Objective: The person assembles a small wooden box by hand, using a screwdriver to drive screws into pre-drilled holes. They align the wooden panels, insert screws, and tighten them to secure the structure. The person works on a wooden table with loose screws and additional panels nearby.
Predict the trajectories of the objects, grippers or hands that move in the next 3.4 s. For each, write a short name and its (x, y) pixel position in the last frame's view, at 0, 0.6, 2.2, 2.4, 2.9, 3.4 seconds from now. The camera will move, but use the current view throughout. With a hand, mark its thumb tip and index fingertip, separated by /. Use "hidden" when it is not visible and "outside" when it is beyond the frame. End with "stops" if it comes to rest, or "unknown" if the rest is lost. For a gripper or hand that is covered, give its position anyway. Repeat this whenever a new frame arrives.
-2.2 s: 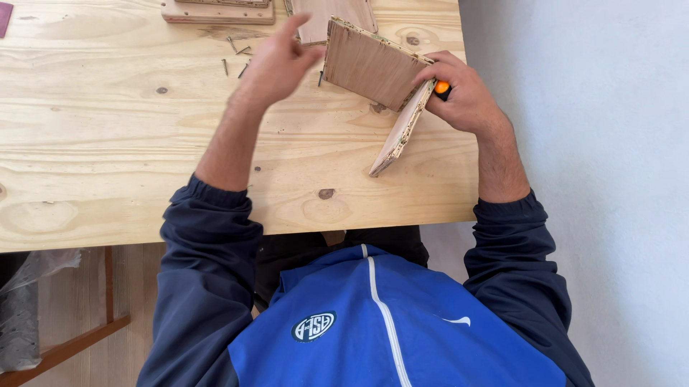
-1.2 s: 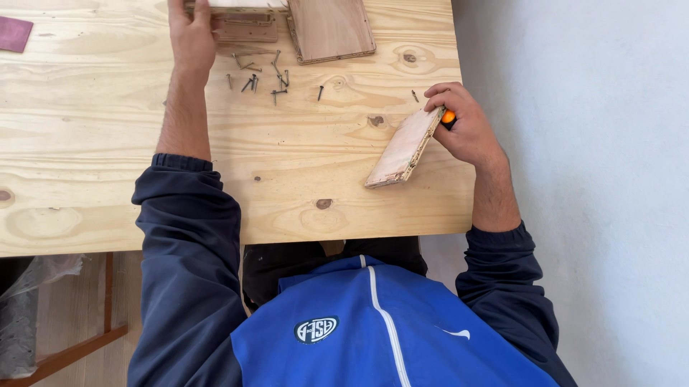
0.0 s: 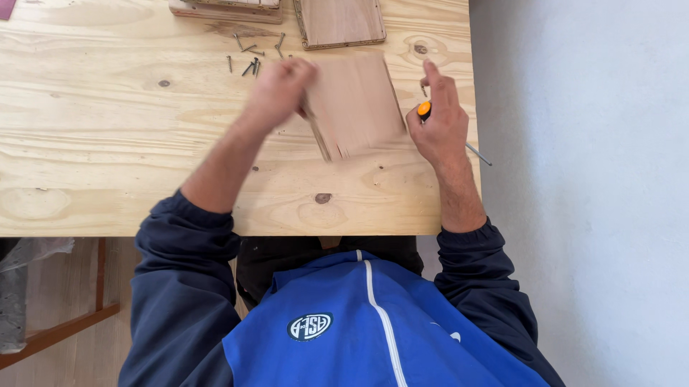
pale plywood panel: (353, 105) (226, 6) outside outside hidden hidden
brownish plywood panel: (341, 19) (341, 19) hidden (382, 24) (339, 101) (318, 129)
black and orange screwdriver: (448, 131) (430, 141) (426, 141) (432, 145) (444, 116) (503, 106)
dark metal screw: hidden hidden hidden hidden (371, 130) (352, 162)
left hand: (309, 66)/(315, 80) (276, 2)/(280, 15) unknown
right hand: (421, 112)/(426, 64) (390, 130)/(381, 102) (380, 138)/(368, 112) (384, 137)/(375, 109) (433, 119)/(425, 96) (608, 58)/(613, 43)

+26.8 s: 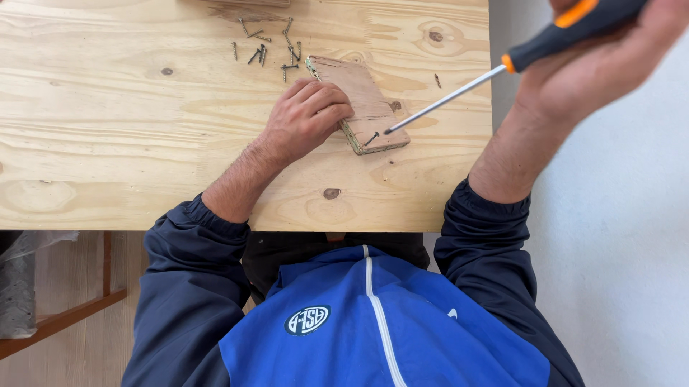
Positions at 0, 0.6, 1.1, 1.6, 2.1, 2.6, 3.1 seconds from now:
brownish plywood panel: (357, 104) (354, 102) (352, 99) (363, 112) (367, 117) (367, 94) (343, 75)
black and orange screwdriver: (521, 58) (450, 122) (446, 124) (420, 79) (385, 63) (407, 35) (443, 81)
dark metal screw: (370, 139) (370, 139) (369, 136) (369, 80) (312, 56) stops
left hand: (347, 105)/(348, 113) (342, 100)/(346, 105) (350, 106)/(347, 108) (360, 115)/(358, 122) (364, 122)/(365, 134) (347, 104)/(341, 99) (333, 81)/(318, 72)
right hand: (687, 7)/outside (376, 129)/(369, 109) (377, 131)/(383, 128) (379, 76)/(380, 72) (331, 48)/(329, 26) (357, 27)/(365, 19) (353, 85)/(371, 66)

